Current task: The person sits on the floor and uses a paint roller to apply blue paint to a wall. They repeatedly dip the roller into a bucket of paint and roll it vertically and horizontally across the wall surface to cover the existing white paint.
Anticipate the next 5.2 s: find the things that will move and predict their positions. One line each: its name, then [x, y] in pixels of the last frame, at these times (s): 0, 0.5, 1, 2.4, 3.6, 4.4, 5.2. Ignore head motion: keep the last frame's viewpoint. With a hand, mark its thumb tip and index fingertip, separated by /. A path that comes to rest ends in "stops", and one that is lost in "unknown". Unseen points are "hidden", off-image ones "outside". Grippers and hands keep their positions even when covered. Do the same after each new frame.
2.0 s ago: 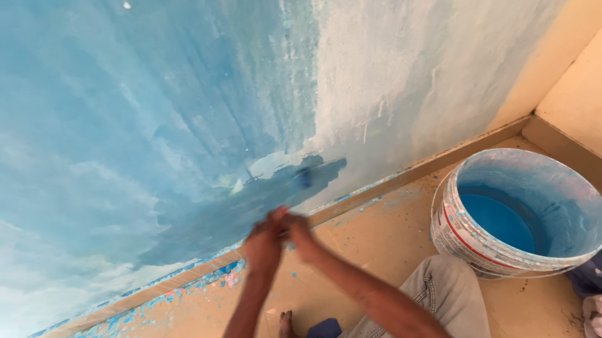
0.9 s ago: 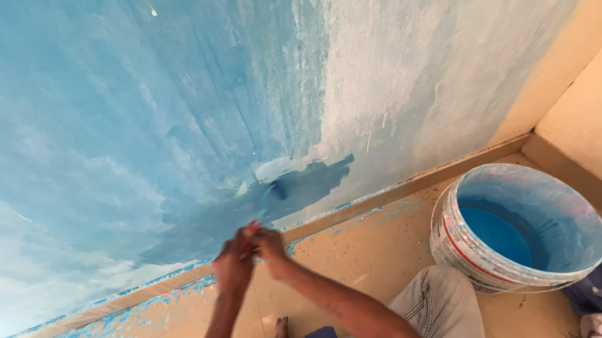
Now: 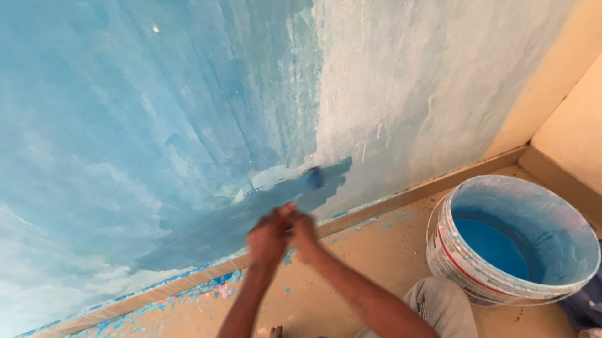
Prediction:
small paint roller with red handle: [300, 192] [241, 207] [330, 171] [239, 221] [256, 199] [261, 213] [257, 199]
left hand: [288, 226]/[284, 212] [220, 241]/[217, 227] [315, 198]/[306, 193] [233, 256]/[228, 242] [288, 225]/[291, 217] [283, 238]/[290, 225] [252, 239]/[248, 226]
right hand: [287, 210]/[281, 215] [222, 233]/[217, 236] [316, 186]/[313, 190] [230, 247]/[230, 254] [276, 230]/[292, 229] [276, 238]/[286, 230] [247, 234]/[254, 247]

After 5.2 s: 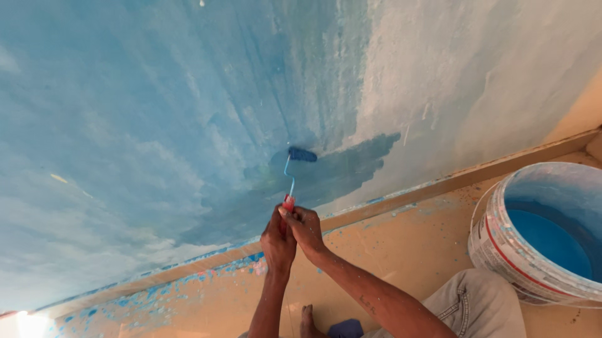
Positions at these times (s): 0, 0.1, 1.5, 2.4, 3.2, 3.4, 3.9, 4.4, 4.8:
small paint roller with red handle: [293, 180] [297, 191] [311, 191] [337, 169] [350, 161] [352, 183] [356, 182] [357, 174] [361, 172]
left hand: [287, 219]/[284, 207] [294, 224]/[288, 208] [319, 225]/[309, 214] [346, 209]/[335, 197] [356, 203]/[344, 191] [366, 214]/[355, 203] [375, 212]/[363, 203] [366, 207]/[352, 196] [370, 205]/[357, 193]
right hand: [282, 215]/[289, 228] [286, 214]/[291, 228] [308, 217]/[319, 229] [335, 205]/[342, 214] [347, 199]/[353, 211] [351, 205]/[362, 214] [356, 205]/[370, 214] [356, 199]/[365, 209] [361, 194]/[367, 206]

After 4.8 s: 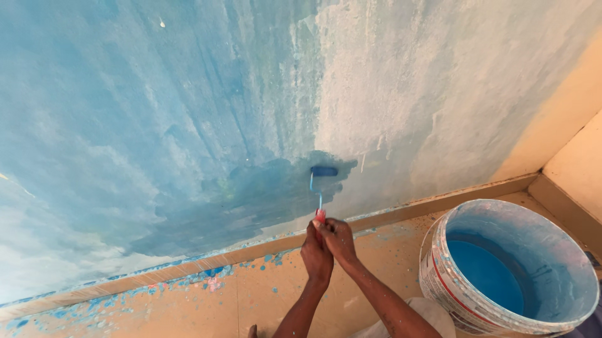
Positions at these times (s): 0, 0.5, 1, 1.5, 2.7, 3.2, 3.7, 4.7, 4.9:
small paint roller with red handle: [320, 195] [327, 176] [344, 185] [327, 150] [293, 189] [304, 187] [292, 178] [273, 165] [283, 195]
left hand: [325, 229]/[315, 216] [329, 212]/[322, 199] [361, 217]/[354, 207] [350, 190]/[354, 182] [291, 224]/[284, 209] [309, 222]/[314, 209] [298, 216]/[301, 204] [299, 205]/[302, 202] [293, 227]/[295, 217]
right hand: [317, 217]/[323, 229] [321, 203]/[328, 214] [347, 214]/[360, 219] [342, 186]/[357, 188] [281, 214]/[289, 224] [301, 216]/[312, 219] [291, 212]/[304, 218] [282, 205]/[298, 207] [281, 218]/[294, 221]

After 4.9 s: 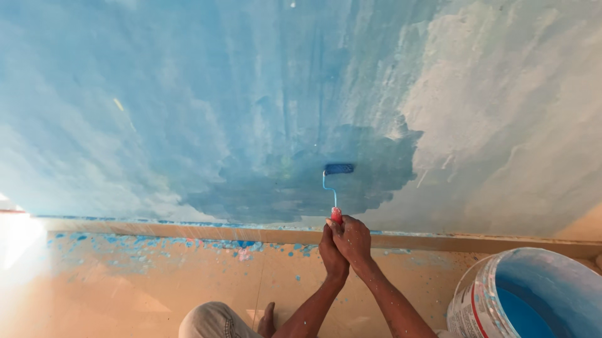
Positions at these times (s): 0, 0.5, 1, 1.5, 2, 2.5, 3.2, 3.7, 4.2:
small paint roller with red handle: [334, 192] [338, 198] [364, 189] [370, 178] [379, 180] [561, 269] [508, 321] [546, 326] outside
left hand: [336, 224]/[340, 215] [344, 231]/[345, 226] [366, 229]/[355, 214] [371, 212]/[365, 198] [384, 223]/[375, 207] outside/[424, 288] [308, 314]/[293, 286] [312, 312]/[296, 282] [315, 312]/[304, 284]
right hand: [327, 212]/[339, 219] [333, 224]/[343, 233] [354, 218]/[358, 231] [361, 200]/[365, 211] [371, 211]/[373, 220] [578, 328]/[584, 322] [533, 333]/[531, 336] outside outside

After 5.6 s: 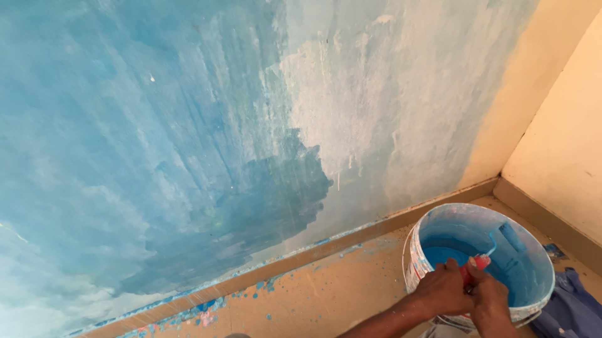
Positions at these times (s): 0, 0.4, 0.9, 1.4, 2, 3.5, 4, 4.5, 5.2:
small paint roller with red handle: [492, 249] [426, 196] outside [308, 24] [330, 201] [312, 184] [279, 41] [301, 159] [298, 72]
left hand: [473, 304]/[450, 274] [415, 243]/[400, 227] [332, 62]/[308, 34] [329, 83]/[312, 65] [342, 234]/[330, 221] [334, 216]/[314, 203] [304, 101]/[287, 81] [318, 194]/[300, 178] [316, 118]/[300, 100]
right hand: [471, 260]/[466, 268] [404, 225]/[407, 219] [310, 47]/[313, 62] [314, 76]/[314, 82] [333, 231]/[334, 231] [316, 212]/[316, 202] [285, 89]/[285, 101] [305, 190]/[304, 192] [300, 112]/[300, 119]

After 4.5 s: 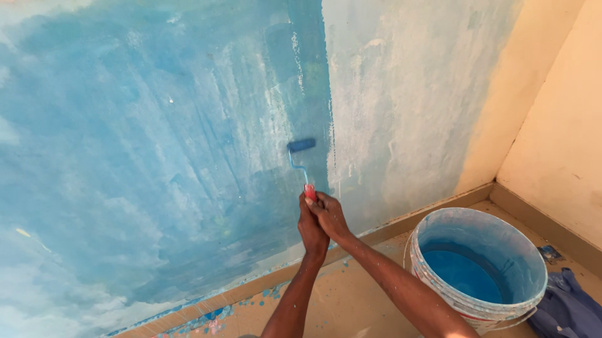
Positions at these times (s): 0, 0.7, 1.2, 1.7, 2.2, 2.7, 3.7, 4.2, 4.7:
small paint roller with red handle: [304, 169] [299, 90] [288, 198] [279, 103] [281, 202] [267, 80] [262, 164] [242, 111] [256, 215]
left hand: [320, 202]/[303, 188] [316, 132]/[301, 115] [301, 233]/[286, 217] [306, 149]/[287, 134] [294, 234]/[278, 219] [292, 127]/[272, 110] [276, 204]/[261, 187] [266, 159]/[244, 140] [269, 248]/[254, 233]
right hand: [308, 199]/[307, 201] [301, 126]/[302, 132] [289, 228]/[288, 225] [288, 142]/[289, 144] [281, 232]/[282, 232] [272, 121]/[276, 129] [263, 198]/[265, 196] [246, 151]/[248, 148] [257, 247]/[259, 242]

